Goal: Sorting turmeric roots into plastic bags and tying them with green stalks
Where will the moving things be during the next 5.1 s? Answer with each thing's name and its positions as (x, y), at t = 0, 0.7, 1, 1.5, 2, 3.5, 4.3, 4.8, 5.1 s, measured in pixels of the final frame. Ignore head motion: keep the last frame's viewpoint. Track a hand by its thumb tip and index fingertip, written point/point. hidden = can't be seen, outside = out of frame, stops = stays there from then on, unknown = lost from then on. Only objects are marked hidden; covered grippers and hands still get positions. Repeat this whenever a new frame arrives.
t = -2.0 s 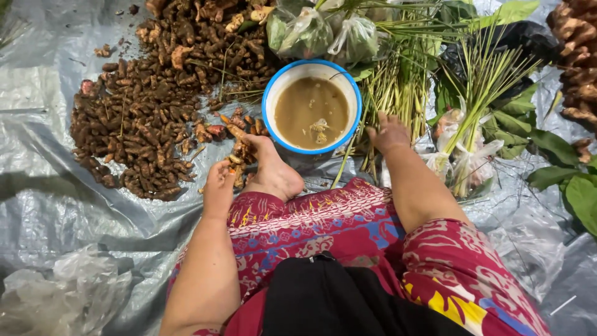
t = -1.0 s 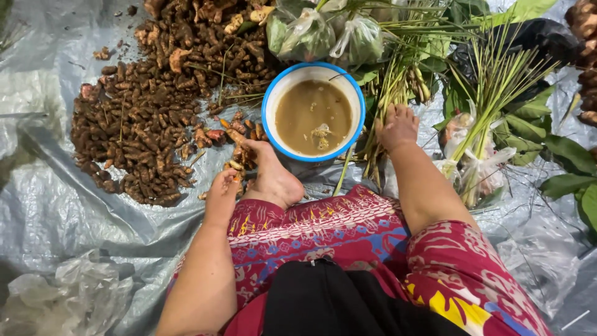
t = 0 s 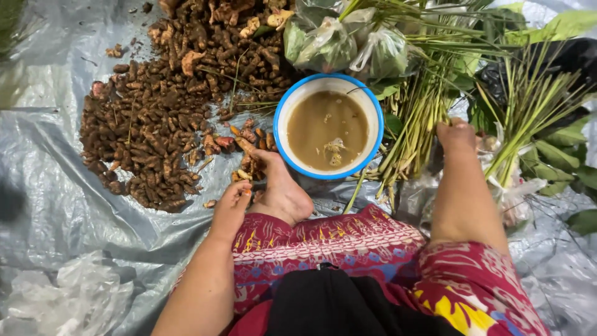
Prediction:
bunch of lemongrass stalks: (424, 107) (423, 116) (467, 107) (450, 98) (449, 107) (450, 93) (451, 111) (448, 109) (443, 117)
left hand: (249, 192)/(251, 186) (255, 198)/(256, 192) stops
right hand: (442, 123)/(446, 125) (385, 157)/(418, 138) (451, 130)/(472, 126) (431, 133)/(440, 127) (415, 115)/(432, 112) (433, 102)/(430, 103) (432, 128)/(442, 135) (431, 138)/(434, 145) (429, 142)/(426, 149)

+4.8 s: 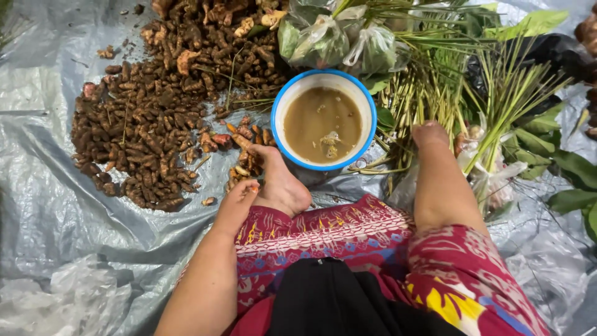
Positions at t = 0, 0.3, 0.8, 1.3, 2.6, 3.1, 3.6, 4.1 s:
single lemongrass stalk: hidden hidden hidden (247, 174) (200, 227) (201, 228) (171, 233) (235, 154)
bunch of lemongrass stalks: (434, 101) (431, 105) (431, 143) (431, 143) (426, 140) (433, 139) (426, 134) (421, 114)
left hand: (257, 190)/(261, 184) (254, 191)/(257, 185) (291, 222)/(295, 212) (304, 260)/(306, 254) (254, 273)/(249, 252) (248, 273)/(247, 257) (232, 274)/(231, 259) (266, 203)/(266, 187)
right hand: (419, 128)/(422, 136) (419, 130)/(416, 137) (368, 230)/(363, 234) (308, 277)/(302, 261) (410, 206)/(406, 193) (449, 187)/(459, 185) (456, 170)/(444, 168) (366, 153)/(372, 143)

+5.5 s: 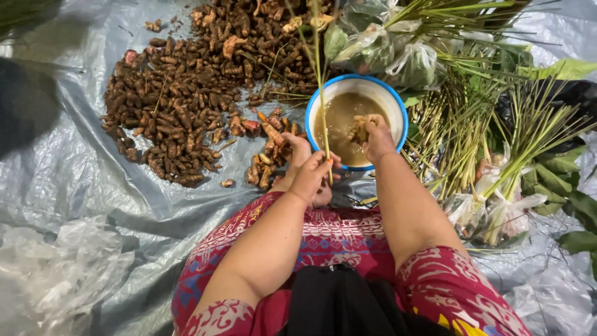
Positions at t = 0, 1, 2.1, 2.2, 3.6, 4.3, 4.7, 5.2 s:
single lemongrass stalk: (321, 93) (323, 80) (346, 81) (348, 82) (336, 84) (348, 81) (365, 78) (364, 82)
left hand: (331, 161)/(335, 156) (331, 136)/(334, 136) (337, 142)/(343, 141) (338, 142)/(343, 141) (351, 145)/(354, 143) (343, 142)/(346, 145) stops
right hand: (363, 122)/(365, 120) (360, 124)/(357, 118) (355, 116)/(352, 127) (354, 117)/(352, 123) (350, 118)/(347, 119) (368, 113)/(365, 125) (373, 111)/(365, 130) (374, 105)/(358, 125)

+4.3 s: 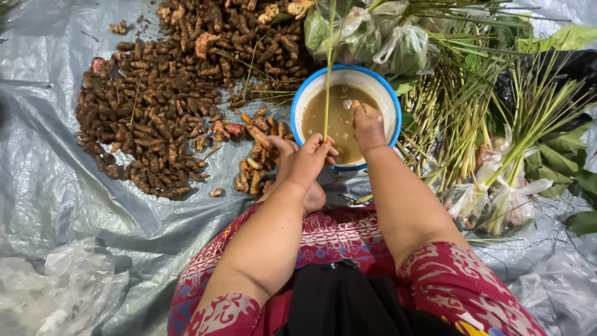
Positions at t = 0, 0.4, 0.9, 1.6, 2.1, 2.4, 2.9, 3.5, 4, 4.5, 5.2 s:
yellowish wet rag: (354, 119) (355, 120) (351, 120) (339, 132) (408, 124) (436, 112) (346, 250) (529, 202) outside outside outside
single lemongrass stalk: (329, 75) (347, 70) (346, 74) (342, 95) (378, 169) (368, 192) (338, 173) (354, 279) (269, 273) (226, 308) outside
left hand: (329, 141)/(333, 143) (330, 143)/(335, 142) (329, 143)/(335, 143) (334, 157)/(334, 162) (315, 248)/(312, 250) (274, 304)/(274, 304) (308, 254)/(315, 253) outside outside/(314, 333) outside outside
right hand: (354, 106)/(352, 119) (359, 104)/(352, 125) (359, 99)/(344, 120) (345, 107)/(336, 113) (425, 103)/(410, 112) (470, 85)/(451, 96) (362, 236)/(356, 225) (573, 182)/(564, 186) outside/(319, 318) outside outside

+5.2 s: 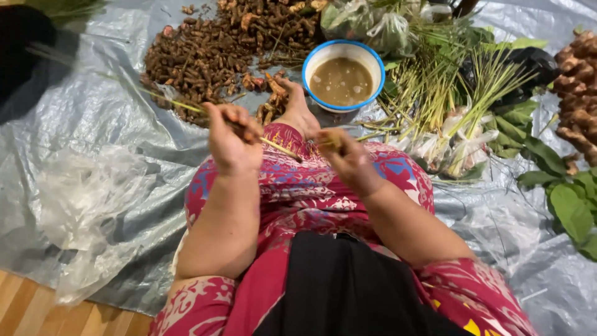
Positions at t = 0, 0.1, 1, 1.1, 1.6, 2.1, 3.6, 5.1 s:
yellowish wet rag: (326, 143) (301, 159) (324, 151) (329, 141) (338, 130) (408, 93) (411, 97) hidden
single lemongrass stalk: (191, 108) (202, 111) (191, 86) (223, 89) (329, 141) (257, 104) (273, 91) (273, 91)
left hand: (200, 104)/(230, 120) (221, 109)/(249, 125) (211, 96)/(228, 95) (234, 99)/(246, 95) (313, 156)/(308, 151) (225, 133)/(228, 139) (255, 109)/(253, 101) (304, 95)/(310, 90)
right hand: (318, 150)/(315, 132) (298, 163)/(290, 140) (312, 162)/(309, 156) (318, 149)/(314, 140) (338, 117)/(334, 107) (420, 73)/(419, 72) (424, 82)/(426, 81) (421, 127)/(426, 132)

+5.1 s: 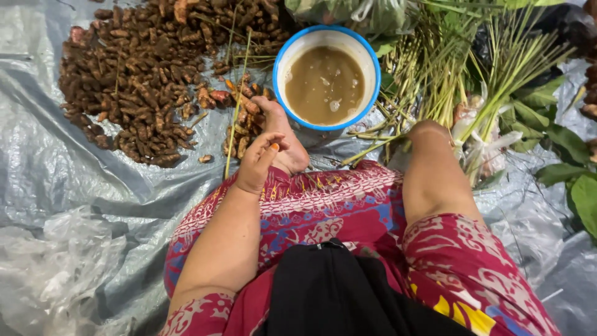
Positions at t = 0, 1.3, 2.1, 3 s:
yellowish wet rag: hidden hidden (424, 107) (319, 204)
single lemongrass stalk: hidden hidden (425, 63) (366, 125)
left hand: (276, 144)/(283, 134) (277, 138)/(286, 130) (277, 141)/(285, 134) (308, 203)/(310, 208)
right hand: (421, 129)/(426, 131) (427, 104)/(429, 98) (426, 92)/(422, 100) (342, 182)/(325, 175)

